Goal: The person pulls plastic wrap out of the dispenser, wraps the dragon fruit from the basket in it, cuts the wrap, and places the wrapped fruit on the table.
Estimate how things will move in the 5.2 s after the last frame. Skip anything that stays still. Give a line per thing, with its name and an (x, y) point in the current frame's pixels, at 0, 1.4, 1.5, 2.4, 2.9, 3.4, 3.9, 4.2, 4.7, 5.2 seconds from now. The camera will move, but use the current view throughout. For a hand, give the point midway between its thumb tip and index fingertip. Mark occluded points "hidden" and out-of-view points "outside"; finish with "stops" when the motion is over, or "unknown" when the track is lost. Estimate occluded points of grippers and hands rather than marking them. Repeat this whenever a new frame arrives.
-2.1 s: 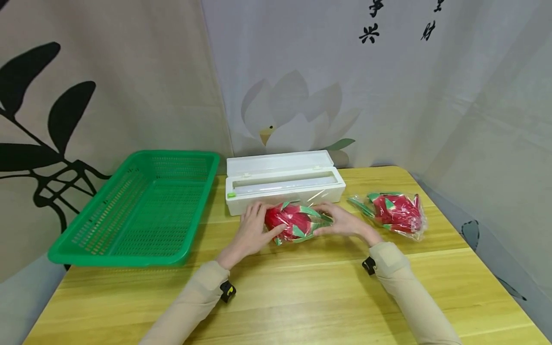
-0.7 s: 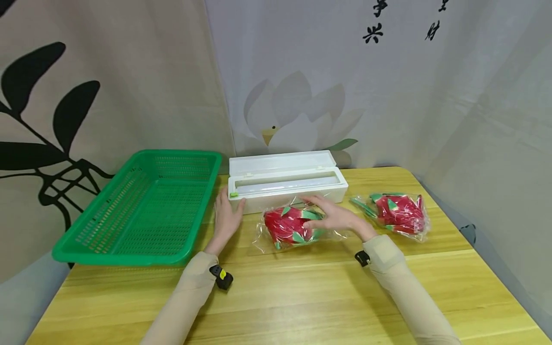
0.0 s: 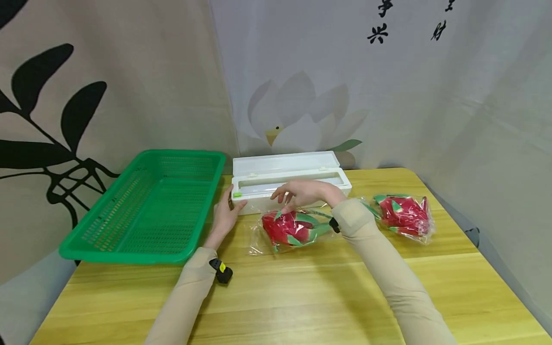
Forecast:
small green slide cutter: (237, 195) hidden hidden hidden hidden (298, 187) (325, 184) (330, 184) (338, 183) (347, 183)
right hand: (271, 206) (235, 198) (235, 197) (238, 194) (245, 193) (295, 189) (317, 188) (319, 187) (334, 186) (337, 189)

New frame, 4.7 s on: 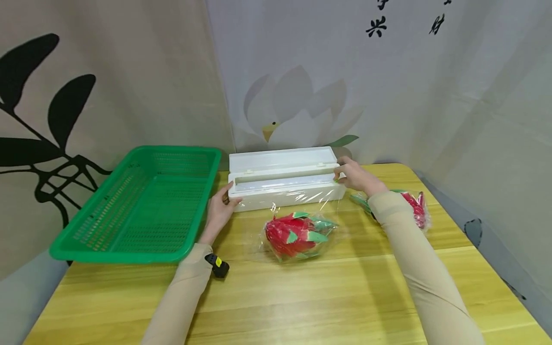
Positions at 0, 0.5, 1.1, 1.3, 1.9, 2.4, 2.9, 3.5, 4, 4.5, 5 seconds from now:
sheet of clear plastic wrap: (295, 222) (295, 222) (293, 220) (293, 219) (298, 232) stops
left hand: (232, 189) (232, 189) (236, 193) (237, 194) (245, 218) (249, 239) (257, 233) (268, 233) (262, 225) stops
right hand: (332, 183) (335, 185) (332, 184) (336, 182) (349, 216) (341, 239) (334, 228) (320, 224) (317, 225) (321, 224) (319, 231)

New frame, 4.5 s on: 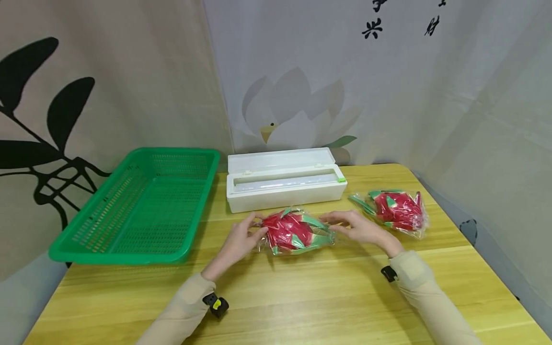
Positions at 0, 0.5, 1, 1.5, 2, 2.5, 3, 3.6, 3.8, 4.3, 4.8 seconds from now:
left hand: (263, 224) (261, 227) (259, 224) (261, 219) (264, 229) (262, 228) (264, 222) (267, 233) (264, 235) (262, 226) (264, 229)
right hand: (319, 224) (317, 231) (317, 230) (317, 230) (318, 231) (315, 233) (319, 222) (313, 229) (317, 228) (317, 221) (307, 225)

